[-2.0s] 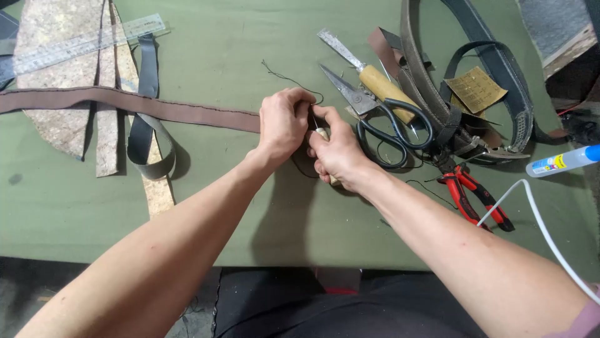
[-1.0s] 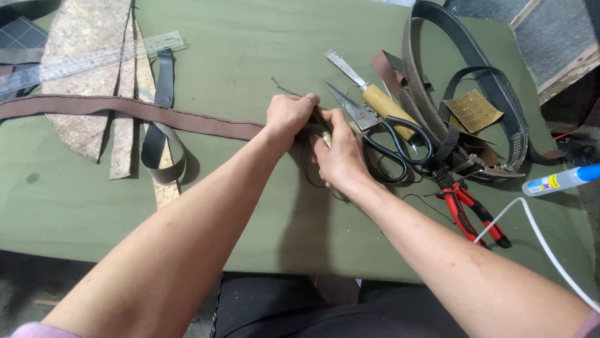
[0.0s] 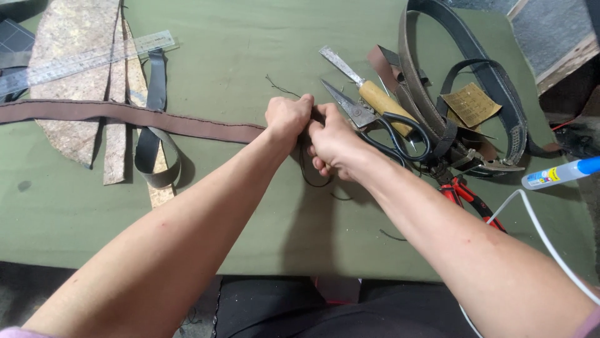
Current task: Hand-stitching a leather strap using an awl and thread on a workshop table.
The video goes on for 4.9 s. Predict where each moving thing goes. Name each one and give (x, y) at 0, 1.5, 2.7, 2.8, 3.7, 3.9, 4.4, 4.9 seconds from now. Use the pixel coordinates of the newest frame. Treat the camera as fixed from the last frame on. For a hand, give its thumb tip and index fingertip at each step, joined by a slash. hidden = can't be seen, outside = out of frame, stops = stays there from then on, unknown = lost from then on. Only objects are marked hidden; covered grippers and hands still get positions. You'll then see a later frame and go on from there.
wooden-handled stitching awl: (325, 146) (325, 128) (327, 127) (326, 130) (327, 130) (326, 130) (333, 134) (349, 135)
left hand: (314, 102)/(307, 113) (310, 97)/(298, 110) (305, 95)/(300, 108) (303, 98)/(298, 111) (315, 105)/(303, 114) (315, 119)/(308, 122) (305, 99)/(317, 113) (313, 123)/(312, 114)
right hand: (313, 121)/(311, 113) (322, 129)/(330, 132) (314, 110)/(317, 131) (311, 115)/(316, 153) (316, 113)/(315, 139) (303, 114)/(317, 126) (326, 135)/(340, 124) (346, 120)/(353, 112)

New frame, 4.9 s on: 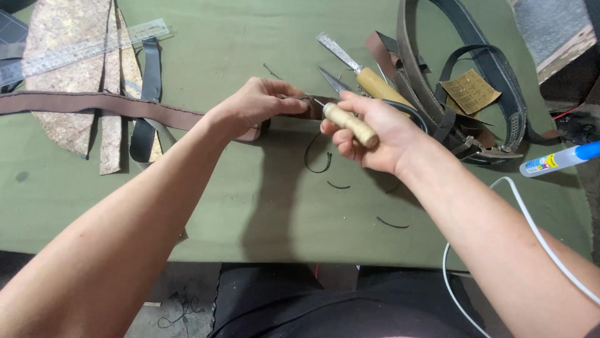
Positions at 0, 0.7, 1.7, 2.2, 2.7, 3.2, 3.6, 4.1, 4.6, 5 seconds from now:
brown leather strap: (172, 116) (173, 117) (209, 125) (204, 121) (198, 120) (213, 124) (211, 125) (205, 122) (206, 123) (214, 125)
wooden-handled stitching awl: (343, 120) (329, 141) (344, 152) (343, 153) (345, 154) (344, 154) (339, 158) (338, 139) (338, 137) (338, 128)
black stitching thread: (276, 76) (276, 76) (306, 96) (300, 94) (291, 92) (305, 105) (295, 118) (302, 100) (303, 99) (301, 94)
left hand: (306, 107)/(306, 99) (306, 107)/(312, 104) (301, 89)/(298, 97) (296, 83)/(292, 92) (285, 74)/(271, 83) (296, 105)/(306, 110) (288, 121)/(299, 121) (295, 101)/(292, 108) (301, 92)/(291, 101) (290, 82)/(294, 90)
right hand: (339, 104)/(348, 97) (311, 112)/(328, 95) (332, 127)/(323, 114) (333, 130)/(316, 118) (319, 135)/(316, 123) (325, 133)/(321, 120) (316, 137)/(322, 115) (323, 131)/(327, 122) (326, 129)/(322, 123) (327, 127)/(329, 115)

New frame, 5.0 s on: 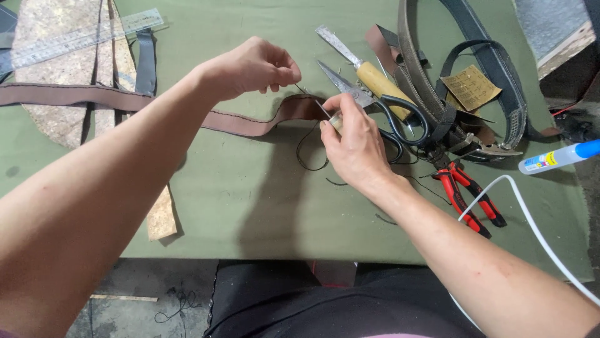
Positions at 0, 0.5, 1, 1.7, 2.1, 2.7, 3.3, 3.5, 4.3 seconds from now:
brown leather strap: (211, 120) (178, 113) (180, 113) (180, 114) (214, 126) (211, 126) (213, 127) (214, 127) (184, 117)
wooden-handled stitching awl: (337, 125) (338, 132) (336, 133) (334, 137) (336, 136) (333, 138) (332, 139) (331, 138) (328, 135)
black stitching thread: (300, 89) (255, 72) (255, 72) (307, 96) (304, 88) (305, 95) (308, 92) (310, 96) (306, 90)
left hand: (289, 76)/(293, 85) (319, 112)/(301, 107) (291, 137)/(287, 131) (302, 109)/(306, 106) (289, 89)/(311, 68) (305, 93)/(300, 98) (311, 93)/(300, 93) (303, 96)/(296, 102) (316, 103)/(309, 97)
right hand: (326, 123)/(328, 111) (329, 128)/(336, 84) (323, 126)/(320, 110) (323, 129)/(323, 112) (319, 128)/(325, 114) (318, 132)/(323, 115) (314, 130)/(324, 115) (314, 128)/(324, 114) (316, 133)/(330, 82)

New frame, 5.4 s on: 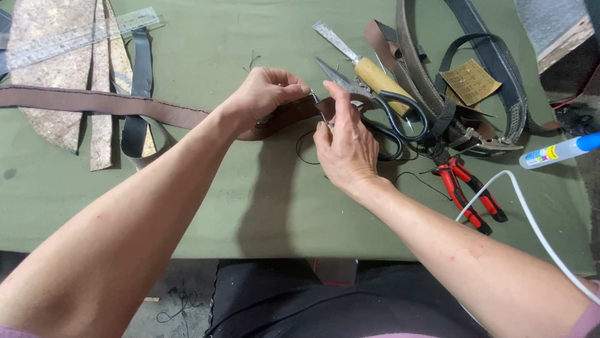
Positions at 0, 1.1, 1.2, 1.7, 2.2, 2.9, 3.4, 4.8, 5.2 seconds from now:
brown leather strap: (183, 117) (227, 123) (228, 123) (210, 120) (178, 114) (185, 115) stops
left hand: (314, 96)/(311, 97) (324, 89)/(308, 93) (326, 89)/(311, 92) (297, 91)/(290, 98) (302, 89)/(306, 98) (309, 93)/(301, 89) (313, 89)/(310, 83) (320, 94)/(317, 92) (315, 95)/(314, 94)
right hand: (324, 126)/(327, 82) (323, 129)/(324, 104) (324, 129)/(324, 105) (328, 129)/(327, 107) (333, 120)/(335, 87) (330, 107)/(351, 69) (331, 97)/(361, 55) (323, 111)/(323, 97) (326, 103)/(327, 94)

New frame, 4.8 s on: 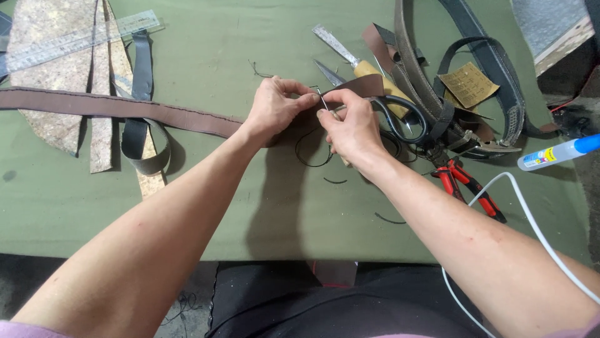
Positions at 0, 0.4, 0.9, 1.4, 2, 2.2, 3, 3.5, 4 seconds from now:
wooden-handled stitching awl: (337, 136) (333, 138) (329, 136) (335, 138) (337, 146) (337, 148) (322, 153) stops
black stitching thread: (312, 88) (312, 87) (312, 90) (308, 94) (312, 97) stops
left hand: (318, 97)/(316, 95) (314, 98)/(313, 97) (309, 96)/(309, 97) (300, 95)/(298, 96) (306, 100)/(304, 100) stops
right hand: (322, 114)/(321, 100) (325, 106)/(326, 97) (323, 106)/(323, 97) (327, 112)/(322, 96) (326, 120)/(323, 97) (323, 124)/(321, 95) (342, 105)/(340, 79) (316, 98)/(319, 103) (319, 101)/(320, 104)

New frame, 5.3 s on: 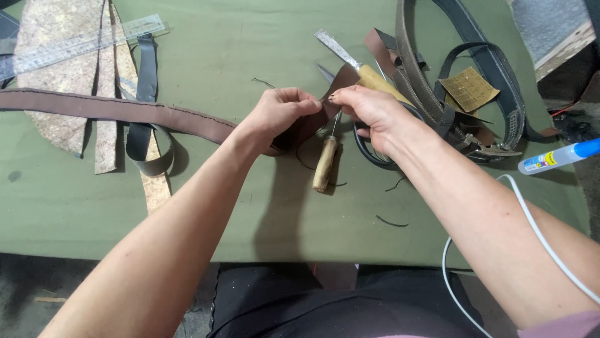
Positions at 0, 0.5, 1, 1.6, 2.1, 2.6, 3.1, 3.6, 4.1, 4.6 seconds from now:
left hand: (320, 109)/(321, 110) (318, 110)/(320, 108) (318, 110)/(319, 108) (310, 103)/(311, 102) (313, 105)/(313, 102) (314, 108)/(316, 107) stops
right hand: (332, 98)/(335, 96) (334, 83)/(327, 105) (332, 95)/(336, 96) (330, 102)/(333, 97) (324, 98)/(330, 94) (322, 102)/(325, 101) (321, 103)/(328, 103) (322, 103)/(327, 102) (328, 95)/(328, 105) (326, 101)/(331, 103)

